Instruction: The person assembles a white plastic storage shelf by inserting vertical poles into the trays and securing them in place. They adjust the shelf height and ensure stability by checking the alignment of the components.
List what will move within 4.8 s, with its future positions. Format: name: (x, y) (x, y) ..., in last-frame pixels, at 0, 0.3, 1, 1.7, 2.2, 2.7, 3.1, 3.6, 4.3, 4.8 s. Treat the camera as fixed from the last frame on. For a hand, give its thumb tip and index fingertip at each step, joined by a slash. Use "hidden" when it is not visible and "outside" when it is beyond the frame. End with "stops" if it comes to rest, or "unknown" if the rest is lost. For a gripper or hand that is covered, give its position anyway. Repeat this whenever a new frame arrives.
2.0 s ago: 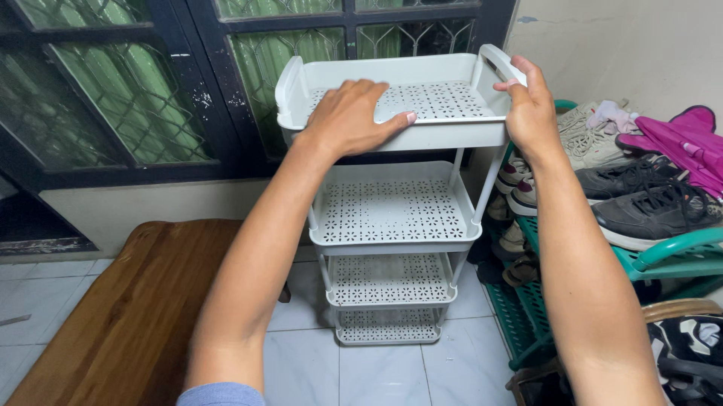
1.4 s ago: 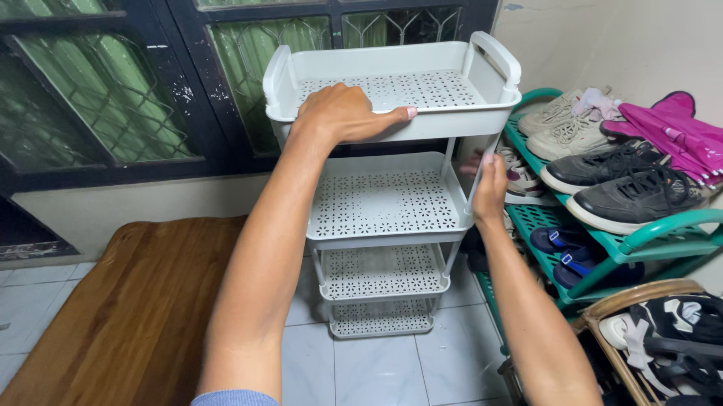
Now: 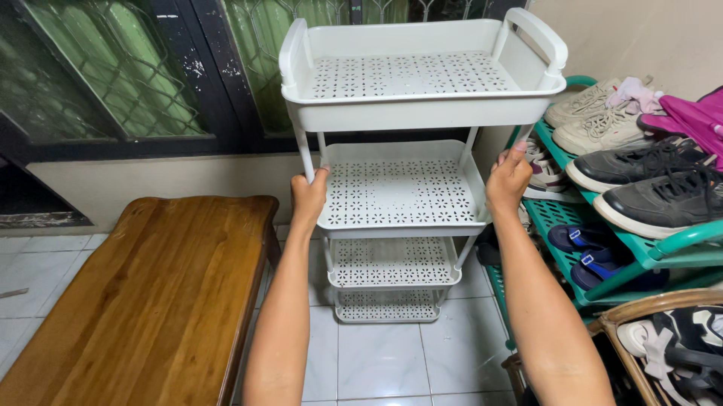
left hand: (325, 166)/(321, 185) (328, 172)/(323, 185) (337, 224)/(334, 226) (338, 224)/(336, 227) (339, 224)/(337, 226) (338, 223)/(335, 225) (338, 223)/(335, 224) (338, 223)/(336, 224) (332, 255)/(318, 249) (338, 262)/(333, 270)
right hand: (523, 143)/(499, 164) (523, 143)/(499, 166) (527, 142)/(502, 163) (457, 230)/(482, 220) (465, 225)/(471, 217) (466, 227)/(466, 225) (504, 212)/(482, 204) (488, 207)/(474, 204) stops

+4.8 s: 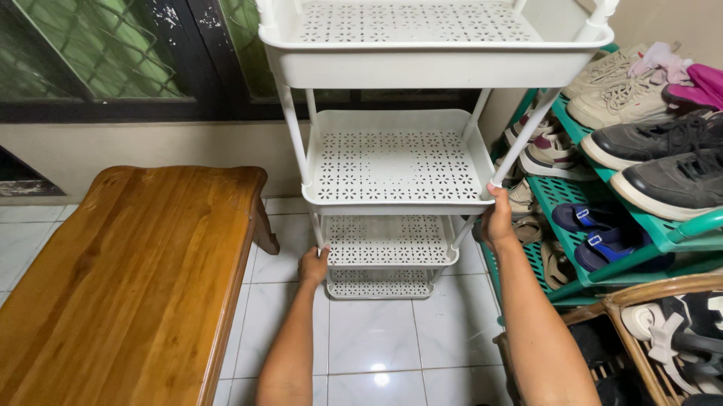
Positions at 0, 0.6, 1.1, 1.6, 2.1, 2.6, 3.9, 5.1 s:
white plastic four-tier storage cart: (394, 166) (395, 166) (392, 168) (397, 169) (395, 167) (396, 173) (397, 179) (406, 180)
left hand: (329, 243)/(323, 252) (327, 247)/(321, 253) (325, 261)/(318, 256) (386, 214)/(368, 195) (385, 213)/(366, 206) (385, 221)/(366, 214) (358, 197)/(331, 171) (362, 208)/(350, 183)
right hand: (492, 185)/(479, 179) (493, 184)/(478, 179) (492, 186)/(475, 182) (492, 185)/(475, 182) (493, 185)/(474, 184) (494, 192)/(476, 189) (459, 254)/(461, 240) (491, 201)/(480, 198)

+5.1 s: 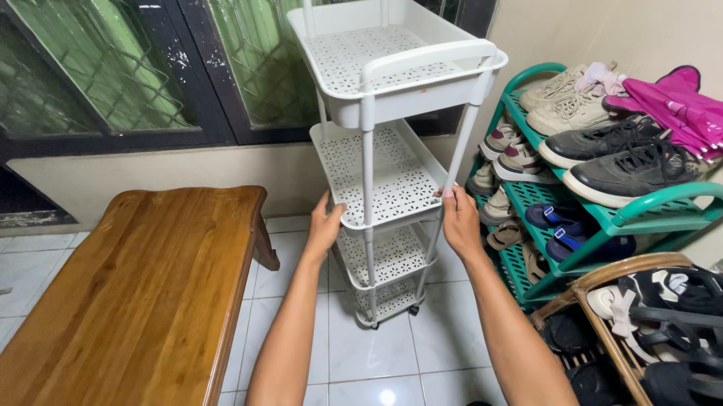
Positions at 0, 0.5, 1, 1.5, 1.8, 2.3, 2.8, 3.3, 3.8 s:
left hand: (344, 205)/(334, 186) (340, 204)/(320, 185) (347, 205)/(348, 193) (347, 178)/(338, 175) (354, 155)/(346, 178) (359, 168)/(342, 181) (354, 175)/(342, 178) (380, 261)/(337, 228) (354, 236)/(303, 207)
right hand: (448, 190)/(441, 190) (439, 200)/(437, 195) (426, 210)/(426, 207) (433, 175)/(427, 167) (432, 160)/(429, 164) (433, 162)/(433, 170) (445, 172)/(435, 172) (442, 201)/(443, 193) (411, 216)/(419, 211)

